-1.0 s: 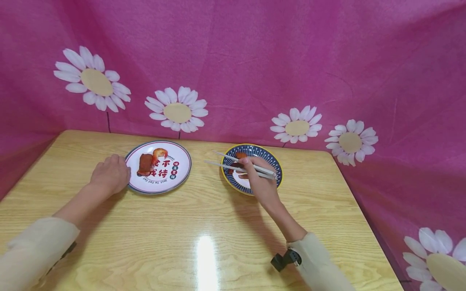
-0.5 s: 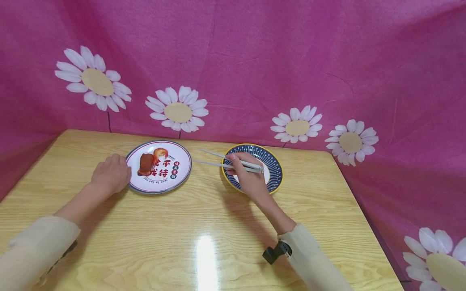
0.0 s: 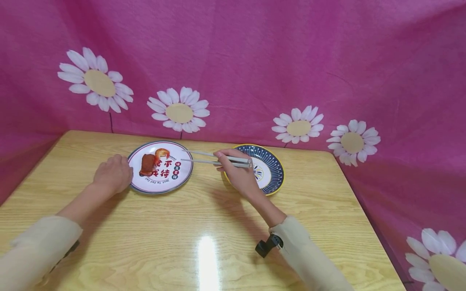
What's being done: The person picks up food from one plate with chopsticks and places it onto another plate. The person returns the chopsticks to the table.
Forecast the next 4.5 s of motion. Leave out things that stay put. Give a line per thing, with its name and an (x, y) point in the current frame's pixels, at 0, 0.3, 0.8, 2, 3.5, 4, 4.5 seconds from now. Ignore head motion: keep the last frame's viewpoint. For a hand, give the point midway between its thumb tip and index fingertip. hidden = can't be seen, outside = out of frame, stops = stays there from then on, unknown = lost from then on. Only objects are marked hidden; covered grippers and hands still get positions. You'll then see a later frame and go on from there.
pair of silver chopsticks: (217, 160) (209, 157) (200, 153) (185, 149) (180, 141) stops
orange shrimp: (162, 153) (162, 153) (162, 153) (162, 153) (163, 155) (168, 159) (170, 161)
right hand: (219, 153) (213, 150) (204, 147) (187, 144) (182, 137) stops

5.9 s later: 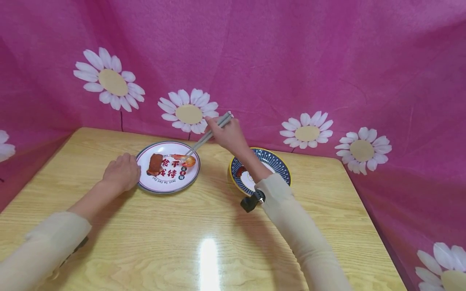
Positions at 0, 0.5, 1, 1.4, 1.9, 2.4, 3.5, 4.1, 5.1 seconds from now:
pair of silver chopsticks: (208, 136) (218, 137) (233, 137) (246, 139) (258, 144) (266, 152) (280, 160) (283, 164) (285, 165)
orange shrimp: (187, 160) (194, 161) (205, 158) (216, 160) (227, 165) (238, 171) (252, 180) (257, 184) (257, 183)
right hand: (211, 127) (220, 127) (237, 126) (248, 129) (258, 134) (268, 142) (281, 151) (282, 154) (285, 155)

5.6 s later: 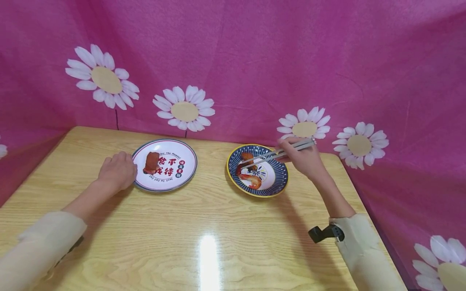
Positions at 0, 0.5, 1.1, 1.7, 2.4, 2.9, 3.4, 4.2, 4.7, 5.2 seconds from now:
pair of silver chopsticks: (277, 154) (258, 149) (235, 146) (213, 148) (200, 152) (192, 152) (190, 152) (185, 153) (179, 155) (180, 151)
right hand: (277, 144) (254, 143) (235, 140) (218, 143) (203, 148) (195, 147) (193, 148) (188, 150) (182, 151) (183, 144)

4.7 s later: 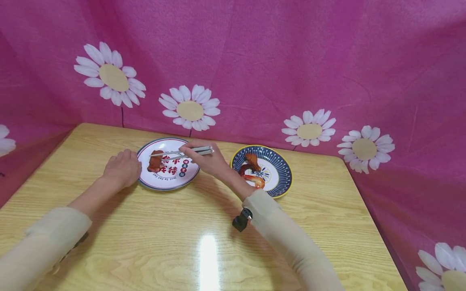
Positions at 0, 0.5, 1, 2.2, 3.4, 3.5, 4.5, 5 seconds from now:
pair of silver chopsticks: (183, 154) (185, 150) (192, 149) (219, 146) (249, 149) (252, 150) (276, 152) (285, 155)
flat brown meat slice: (156, 159) (159, 162) (169, 159) (189, 150) (215, 149) (217, 149) (239, 149) (249, 151)
right hand: (187, 150) (188, 144) (196, 142) (222, 140) (250, 143) (252, 142) (275, 143) (285, 145)

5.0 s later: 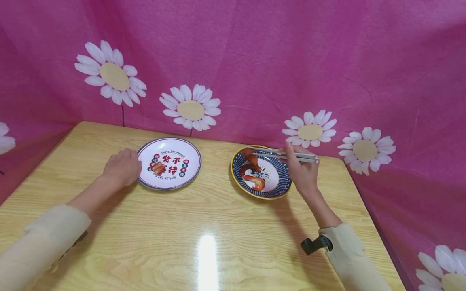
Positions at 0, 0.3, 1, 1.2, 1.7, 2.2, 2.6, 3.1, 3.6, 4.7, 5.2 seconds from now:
pair of silver chopsticks: (285, 155) (290, 157) (296, 160) (298, 160) (297, 163) (292, 164) (291, 165) (296, 166) (300, 168) (296, 166) (274, 163)
flat brown meat slice: (249, 151) (254, 152) (262, 156) (265, 157) (267, 160) stops
right hand: (285, 146) (289, 147) (298, 150) (300, 151) (298, 155) (295, 157) (293, 157) (298, 157) (302, 159) (298, 157) (276, 155)

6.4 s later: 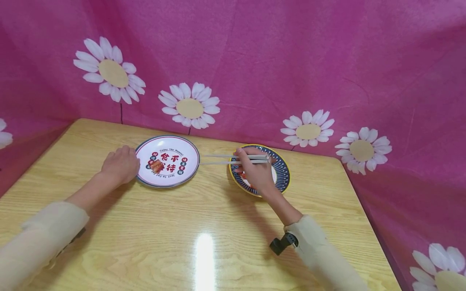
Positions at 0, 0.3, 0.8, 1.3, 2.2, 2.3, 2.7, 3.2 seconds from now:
pair of silver chopsticks: (235, 159) (227, 159) (213, 158) (204, 158) (193, 159) (192, 159) (187, 160) (184, 159)
right hand: (238, 151) (230, 149) (217, 148) (209, 147) (199, 150) (198, 150) (192, 151) (189, 149)

